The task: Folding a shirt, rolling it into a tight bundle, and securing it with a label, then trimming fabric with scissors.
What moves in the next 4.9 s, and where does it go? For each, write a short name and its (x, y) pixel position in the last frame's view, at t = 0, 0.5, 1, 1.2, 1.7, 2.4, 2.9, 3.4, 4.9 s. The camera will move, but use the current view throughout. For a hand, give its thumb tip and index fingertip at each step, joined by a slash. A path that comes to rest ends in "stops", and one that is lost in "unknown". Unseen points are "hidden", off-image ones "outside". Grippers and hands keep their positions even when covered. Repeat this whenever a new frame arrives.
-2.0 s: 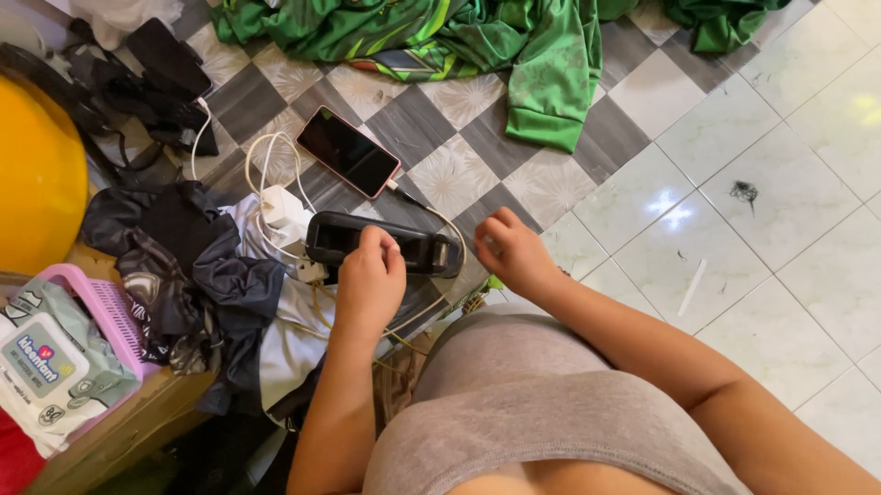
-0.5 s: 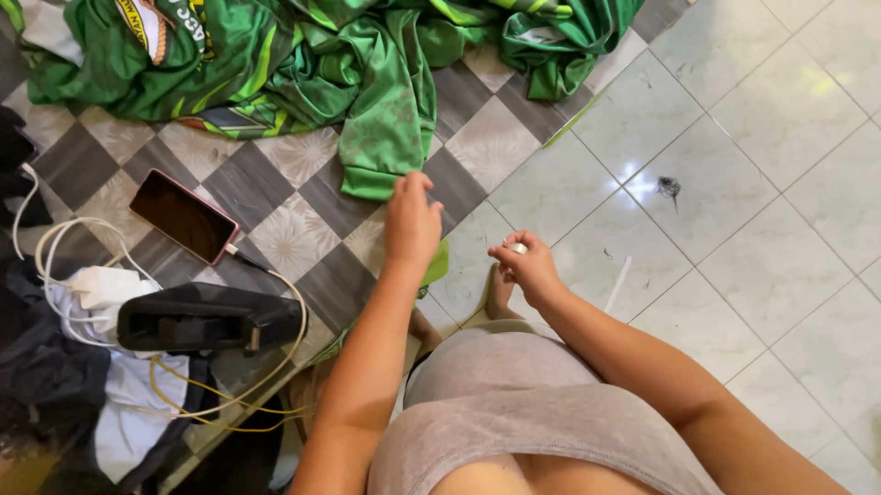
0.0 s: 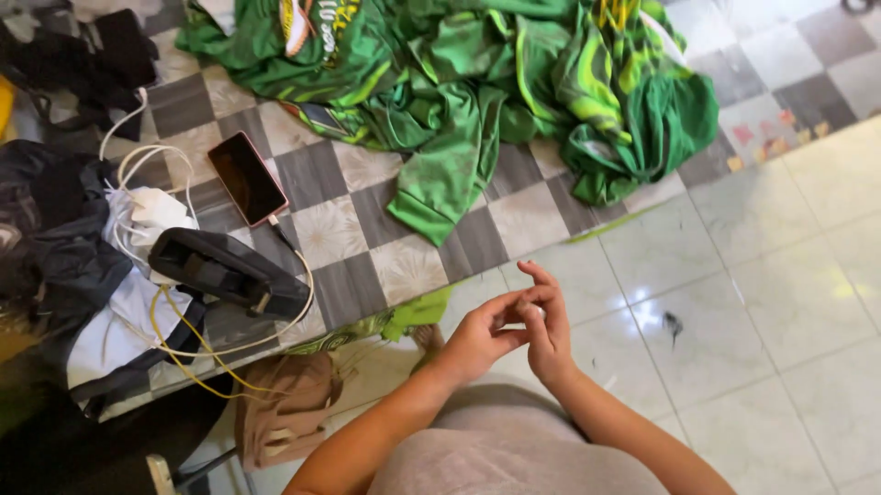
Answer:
green long-sleeve shirt with yellow 'INSIK NGA KABUS' print: (622, 103) (622, 103) (622, 103) (625, 98) outside outside outside outside outside
small pale tape roll: (524, 312) (488, 266) (346, 235) stops
left hand: (532, 337)/(531, 290) (481, 235)/(494, 236) (434, 175)/(415, 152) (654, 140)/(645, 115) outside outside outside outside outside
right hand: (532, 304)/(525, 305) (519, 241)/(520, 219) (698, 158)/(743, 136) (706, 132)/(712, 135) outside outside outside outside outside

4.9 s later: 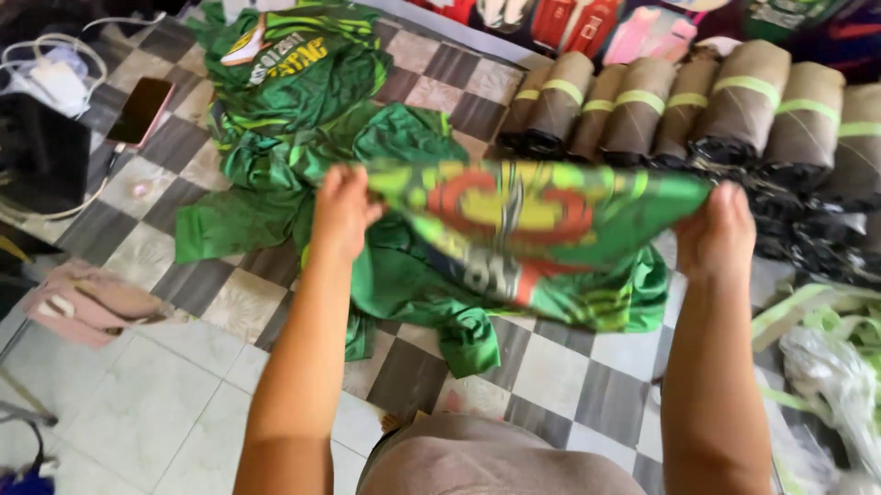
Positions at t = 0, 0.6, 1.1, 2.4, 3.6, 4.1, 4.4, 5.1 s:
green long-sleeve shirt with yellow 'INSIK NGA KABUS' print: (509, 241) (519, 235) (500, 259) (491, 251) stops
black-handled scissors: (692, 367) (692, 367) (692, 367) (692, 352) (491, 232) (507, 226) (649, 338) (667, 325)
left hand: (361, 168)/(361, 174) (373, 279)/(366, 284) (466, 256)/(473, 245) (476, 168)/(479, 170) (475, 162)/(477, 158) (462, 186)/(462, 188) (347, 353)/(343, 352) (413, 217)/(422, 205)
right hand: (716, 185)/(719, 205) (647, 300)/(663, 295) (527, 275)/(515, 264) (673, 382)/(704, 378) (526, 254)/(480, 262) (534, 250)/(501, 257) (640, 377)/(648, 361) (646, 341)/(669, 338)

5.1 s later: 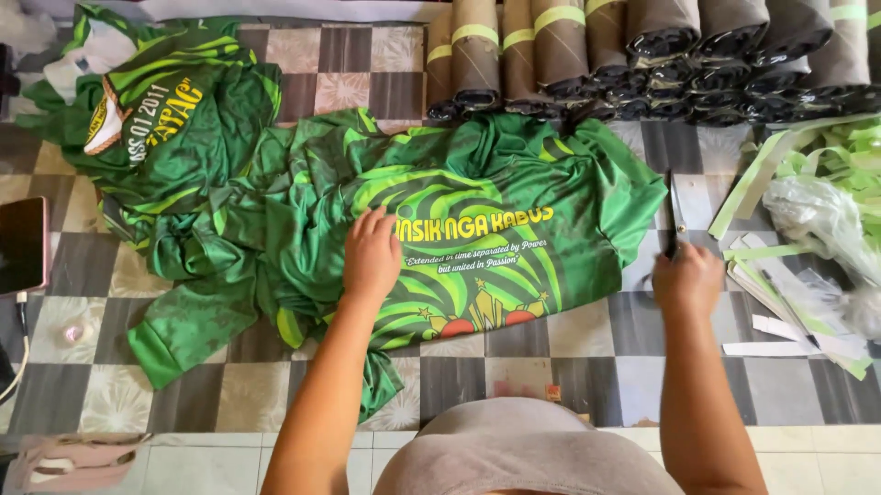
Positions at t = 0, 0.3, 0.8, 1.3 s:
black-handled scissors: (677, 231) (682, 253) stops
left hand: (393, 233)/(396, 216) (436, 258)/(399, 202) (429, 255)/(385, 200) (425, 299)/(373, 241)
right hand: (662, 253)/(681, 241) (526, 244)/(542, 202) (528, 256)/(564, 200) (526, 303)/(564, 245)

